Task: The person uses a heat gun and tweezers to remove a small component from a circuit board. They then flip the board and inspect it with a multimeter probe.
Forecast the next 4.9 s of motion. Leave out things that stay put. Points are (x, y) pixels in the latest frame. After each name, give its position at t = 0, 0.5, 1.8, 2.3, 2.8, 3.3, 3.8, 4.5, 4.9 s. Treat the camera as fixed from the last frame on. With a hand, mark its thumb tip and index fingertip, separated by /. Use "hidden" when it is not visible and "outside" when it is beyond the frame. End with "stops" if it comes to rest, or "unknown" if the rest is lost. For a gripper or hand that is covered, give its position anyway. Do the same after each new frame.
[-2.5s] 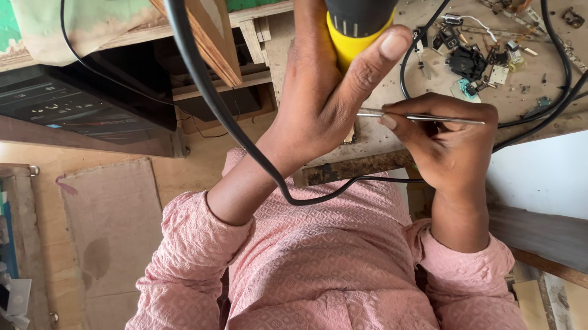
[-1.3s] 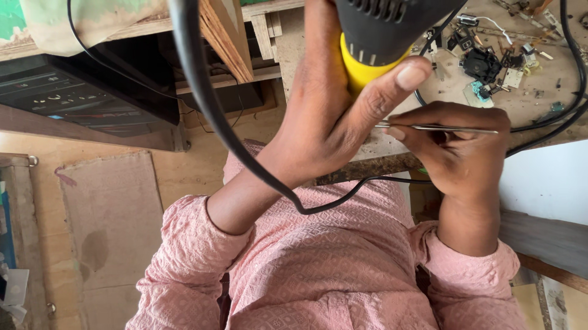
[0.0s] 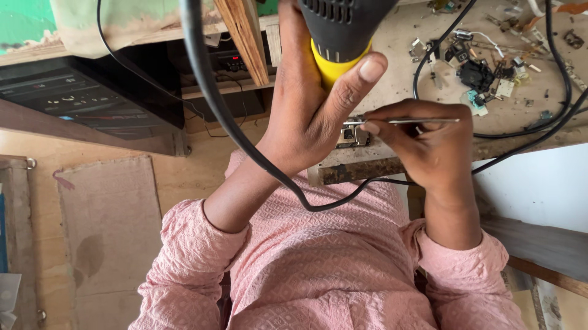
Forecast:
yellow and black heat gun: (340, 62) (339, 67) (333, 87) (338, 84) (340, 92) (340, 92) (348, 99) (353, 98) (318, 109)
metal tweezers: (402, 121) (404, 117) (403, 129) (403, 128) (406, 133) (411, 132) (417, 132) (424, 127) (431, 126)
left hand: (375, 66)/(328, 9) (372, 71)/(328, 7) (370, 88)/(319, 28) (363, 94)/(318, 26) (371, 102)/(324, 33) (382, 93)/(332, 35) (385, 100)/(339, 48) (390, 100)/(342, 47) (349, 112)/(312, 56)
right hand: (367, 121)/(373, 114) (369, 118)/(373, 113) (370, 128)/(371, 123) (370, 128)/(371, 123) (371, 134)/(371, 129) (375, 134)/(378, 129) (377, 137)/(380, 132) (380, 131)/(382, 126) (403, 126)/(403, 126)

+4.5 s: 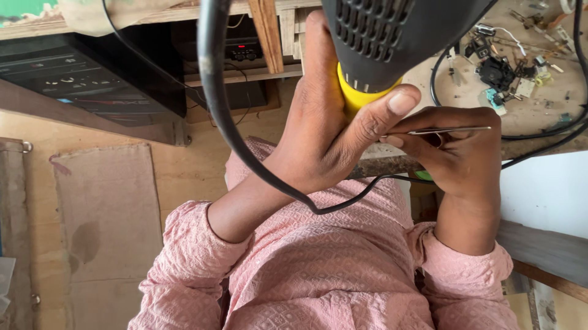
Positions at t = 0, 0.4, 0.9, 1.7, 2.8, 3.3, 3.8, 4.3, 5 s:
yellow and black heat gun: (367, 93) (327, 101) (153, 201) (141, 226) (136, 224) (139, 221) (140, 222) (141, 213) (142, 207)
metal tweezers: (435, 131) (442, 131) (434, 184) (432, 184) (429, 181) (447, 172) (452, 175) (464, 170) (500, 111)
small circuit board: (360, 131) (360, 131) (360, 131) (360, 131) (355, 119) (365, 107) (367, 115) (372, 124) (409, 122)
left hand: (407, 97)/(360, 34) (360, 107)/(326, 42) (129, 250)/(130, 192) (125, 282)/(113, 221) (120, 282)/(107, 221) (125, 275)/(109, 216) (130, 275)/(113, 217) (129, 267)/(113, 210) (134, 260)/(115, 203)
right hand: (389, 132)/(391, 126) (413, 129)/(413, 128) (414, 168)/(421, 167) (413, 165)/(415, 170) (414, 157)/(415, 160) (420, 146)/(430, 152) (425, 150)/(437, 155) (439, 151)/(447, 152) (501, 121)/(494, 112)

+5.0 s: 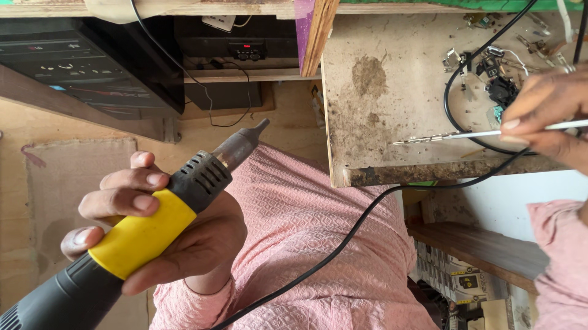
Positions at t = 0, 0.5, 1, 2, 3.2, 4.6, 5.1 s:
yellow and black heat gun: (143, 235) (140, 235) (144, 244) (150, 242) (156, 252) (358, 77) (360, 81)
metal tweezers: (514, 131) (477, 67) (460, 34) (456, 123) (430, 178) (453, 163) (442, 157)
small circuit board: (423, 139) (407, 124) (406, 110) (393, 113) (359, 125) (378, 135) (378, 135)
left hand: (134, 298)/(111, 230) (132, 301)/(107, 233) (136, 309)/(110, 243) (137, 311)/(115, 239) (140, 326)/(118, 247) (393, 90)/(367, 48) (396, 86)/(368, 51)
right hand: (515, 141)/(509, 132) (452, 106)/(443, 101) (412, 65)/(415, 51) (441, 103)/(445, 107) (408, 164)/(413, 162) (425, 155)/(437, 146) (413, 146)/(419, 144)

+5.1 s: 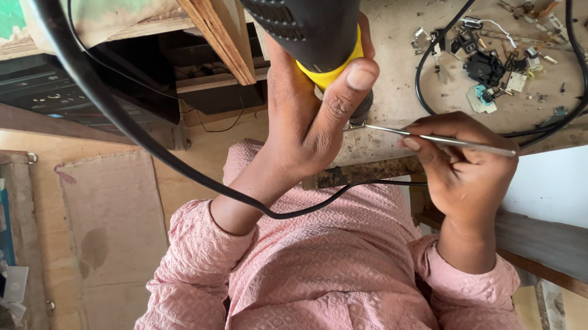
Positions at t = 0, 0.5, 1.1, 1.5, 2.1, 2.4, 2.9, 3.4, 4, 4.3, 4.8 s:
yellow and black heat gun: (328, 71) (338, 67) (341, 65) (343, 64) (346, 64) (342, 65) (341, 66) (338, 65) stops
metal tweezers: (441, 139) (427, 154) stops
left hand: (365, 71)/(334, 37) (376, 69)/(342, 27) (379, 71)/(343, 26) (380, 69)/(342, 20) (381, 69)/(347, 27) (379, 67)/(347, 29) (377, 68)/(348, 34) (375, 71)/(345, 32) (378, 68)/(346, 33) (374, 66)/(343, 32) (372, 65)/(342, 27)
right hand: (408, 130)/(416, 128) (399, 139)/(409, 136) stops

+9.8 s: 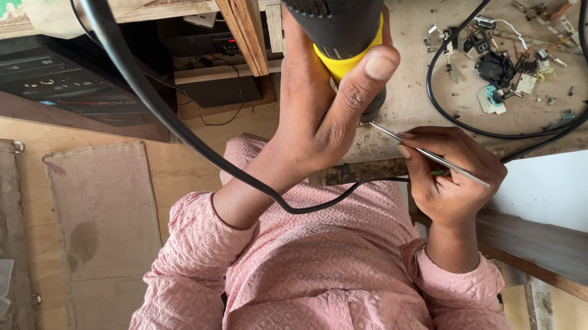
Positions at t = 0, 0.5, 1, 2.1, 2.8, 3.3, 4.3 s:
yellow and black heat gun: (345, 60) (345, 60) (334, 60) (330, 58) (326, 65) (326, 65) (322, 64)
metal tweezers: (429, 154) (429, 154) (425, 154) (421, 151) (407, 150) stops
left hand: (385, 63)/(352, 22) (385, 65)/(352, 24) (375, 61)/(340, 23) (369, 55)/(336, 14) (364, 65)/(328, 20) (368, 63)/(334, 21) (359, 65)/(326, 25)
right hand: (405, 134)/(412, 133) (407, 135)/(411, 132) (399, 136)/(408, 135) (398, 134)/(407, 133) (393, 135)/(395, 132) (395, 136)/(394, 132) (390, 132)/(395, 127)

